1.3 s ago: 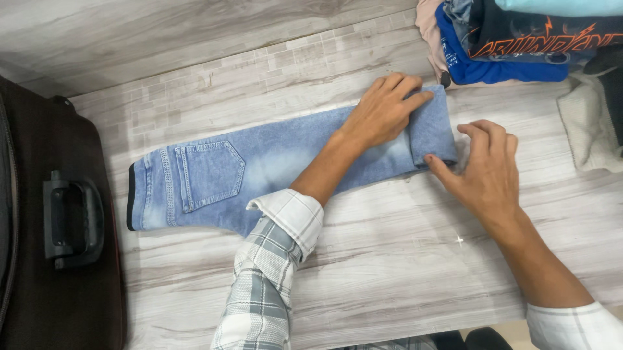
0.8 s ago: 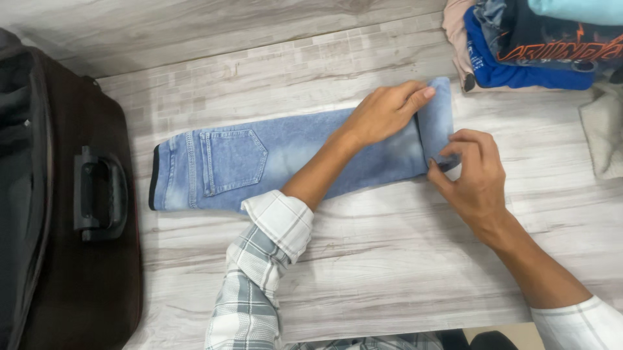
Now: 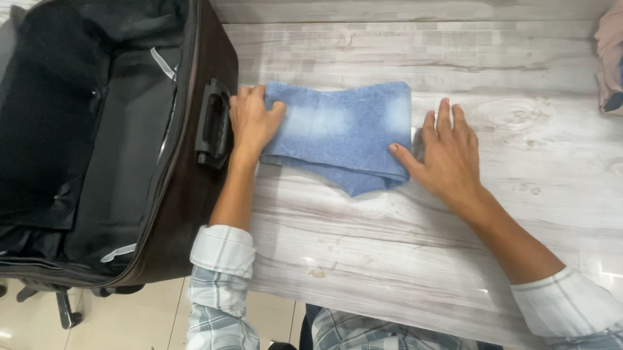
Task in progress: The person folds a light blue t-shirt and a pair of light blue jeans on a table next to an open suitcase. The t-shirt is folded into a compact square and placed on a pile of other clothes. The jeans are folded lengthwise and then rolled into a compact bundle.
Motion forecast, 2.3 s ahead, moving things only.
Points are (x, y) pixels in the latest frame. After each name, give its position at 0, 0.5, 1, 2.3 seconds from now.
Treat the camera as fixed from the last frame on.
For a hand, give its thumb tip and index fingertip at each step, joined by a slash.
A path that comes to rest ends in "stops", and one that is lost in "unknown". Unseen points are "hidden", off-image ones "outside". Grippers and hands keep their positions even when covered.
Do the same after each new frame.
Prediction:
light blue jeans: (336, 134) (370, 132) (396, 142) outside
left hand: (284, 103)/(268, 87) (324, 118)/(308, 104) (388, 113)/(372, 92) outside
right hand: (394, 149)/(427, 121) (417, 124)/(425, 117) (392, 179)/(390, 146) outside

